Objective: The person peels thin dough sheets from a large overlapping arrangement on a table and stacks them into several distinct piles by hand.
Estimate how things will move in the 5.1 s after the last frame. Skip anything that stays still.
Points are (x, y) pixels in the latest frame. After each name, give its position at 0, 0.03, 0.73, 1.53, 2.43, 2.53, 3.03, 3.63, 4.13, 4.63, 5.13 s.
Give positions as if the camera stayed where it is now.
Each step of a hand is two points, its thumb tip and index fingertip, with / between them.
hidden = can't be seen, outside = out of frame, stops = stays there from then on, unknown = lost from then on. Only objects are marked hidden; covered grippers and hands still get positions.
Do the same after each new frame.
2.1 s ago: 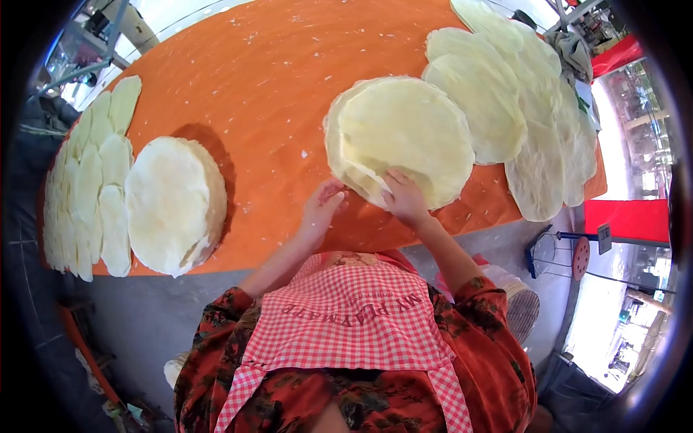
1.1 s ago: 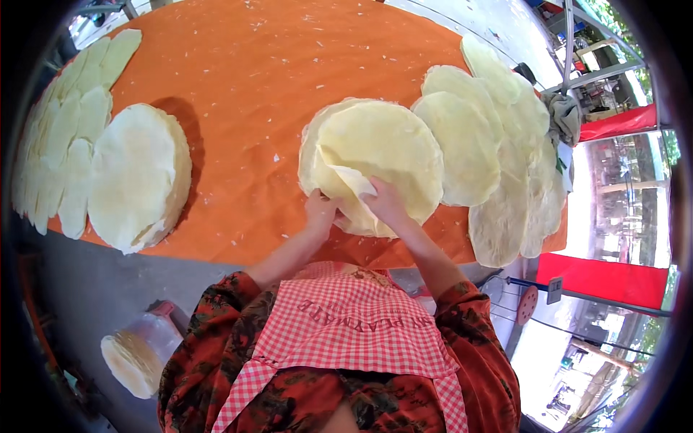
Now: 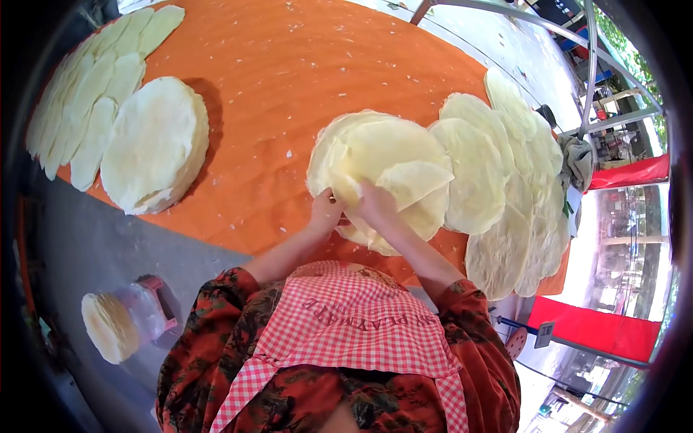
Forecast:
round pale dough sheets: (388, 179) (386, 179) (401, 133) (353, 145) (364, 173) (359, 169) (154, 107) (151, 140) (113, 107) (150, 145) (143, 148)
left hand: (343, 201)/(344, 194) (342, 202)/(344, 194) (325, 183)/(330, 180) (264, 162)/(296, 153) (310, 170)/(311, 162) (298, 169)/(300, 163) (78, 141)/(83, 129) (120, 181)/(112, 177) (71, 167)/(65, 163) (121, 194)/(113, 193) (160, 206)/(151, 182)
right hand: (367, 195)/(366, 186) (367, 194)/(368, 187) (450, 74)/(447, 74) (431, 168)/(428, 154) (429, 182)/(425, 172) (430, 173)/(425, 160) (220, 50)/(226, 36) (193, 124)/(193, 121) (135, 55)/(137, 48) (198, 125)/(200, 125) (200, 145)/(201, 133)

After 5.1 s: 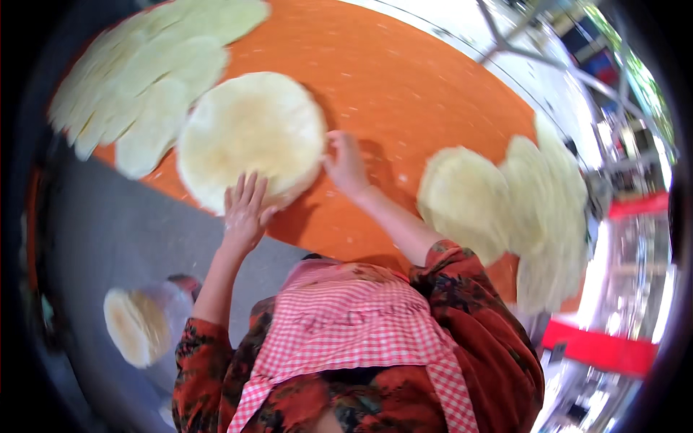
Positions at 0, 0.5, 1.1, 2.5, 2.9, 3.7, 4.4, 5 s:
round pale dough sheets: (465, 204) (479, 210) (501, 215) (492, 201) (482, 204) (484, 204) (488, 198) (498, 198)
left hand: (267, 207)/(260, 179) (380, 232)/(383, 226) (422, 225)/(412, 202) (425, 222)/(421, 219) (434, 228)/(430, 217) (432, 225)/(429, 214) (433, 222)/(434, 219) (441, 202)/(416, 164)
right hand: (327, 152)/(331, 140) (439, 247)/(451, 232) (458, 236)/(458, 230) (481, 218)/(481, 210) (445, 230)/(448, 225) (435, 234)/(445, 217) (460, 226)/(461, 220) (528, 216)/(524, 213)

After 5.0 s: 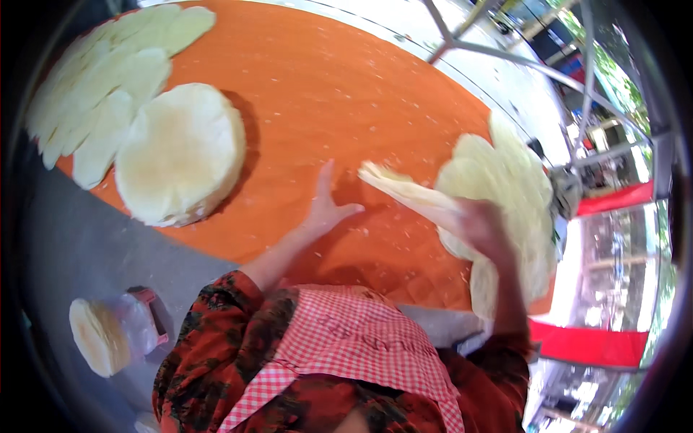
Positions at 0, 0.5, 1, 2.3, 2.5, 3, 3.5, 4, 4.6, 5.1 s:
round pale dough sheets: (417, 197) (365, 207) (363, 206) (351, 207) (348, 207) stops
left hand: (363, 206)/(336, 167) (329, 226)/(325, 218) (317, 218)/(314, 213) (302, 234)/(298, 218) (305, 249)/(306, 236) (319, 257)/(315, 242) (314, 257)/(314, 243) (314, 255)/(314, 243) (312, 252)/(312, 242) (305, 243)/(314, 238)
right hand: (463, 216)/(459, 213) (405, 177)/(407, 150) (412, 246)/(409, 250) (398, 225)/(393, 218) (391, 233)/(388, 228) (341, 268)/(344, 239) (342, 263)/(337, 245) (337, 275)/(332, 254) (340, 260)/(335, 241) (339, 260)/(333, 238)

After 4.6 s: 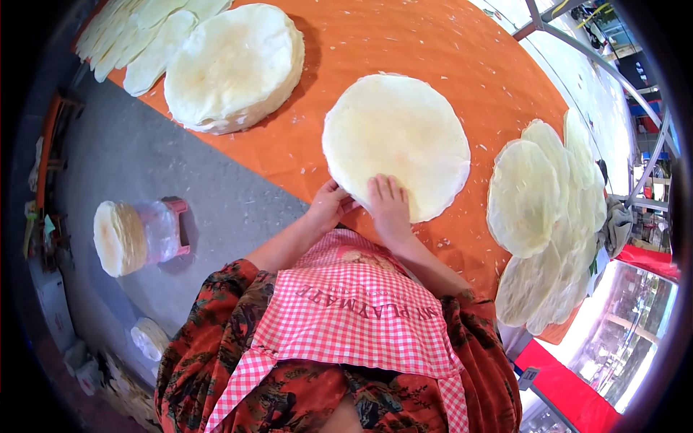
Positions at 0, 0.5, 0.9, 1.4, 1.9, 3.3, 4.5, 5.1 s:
round pale dough sheets: (396, 147) (397, 145) (392, 152) (382, 154) (390, 154) outside (215, 63) (235, 60)
left hand: (349, 188)/(352, 177) (343, 175)/(355, 173) (344, 190)/(342, 174) (340, 192)/(338, 179) (342, 192)/(339, 176) (202, 39)/(211, 24) (198, 88)/(176, 64) (212, 108)/(201, 80)
right hand: (377, 203)/(376, 180) (376, 202)/(375, 178) (436, 197)/(438, 197) (377, 77)/(377, 76) (458, 98)/(457, 97) outside (269, 28)/outside (277, 47)/(293, 25)

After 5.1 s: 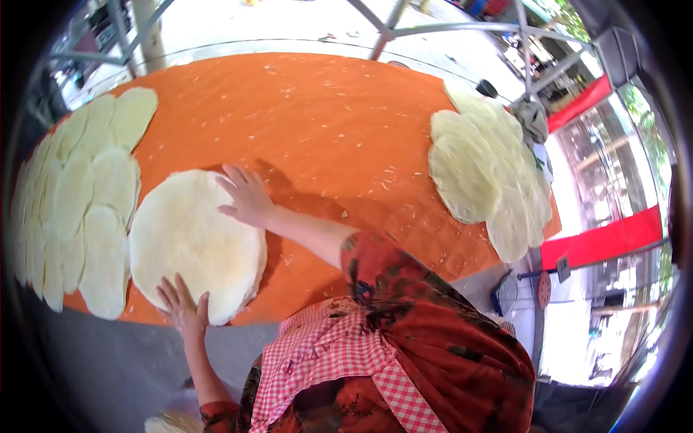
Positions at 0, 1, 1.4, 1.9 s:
thin yellowish dough sheets: (463, 179) (486, 181) (503, 221) (519, 213)
left hand: (206, 296)/(175, 276) (407, 231)/(404, 222) stops
right hand: (226, 211)/(225, 182) (483, 202)/(481, 199) (515, 254)/(516, 254) (537, 219)/(537, 215)

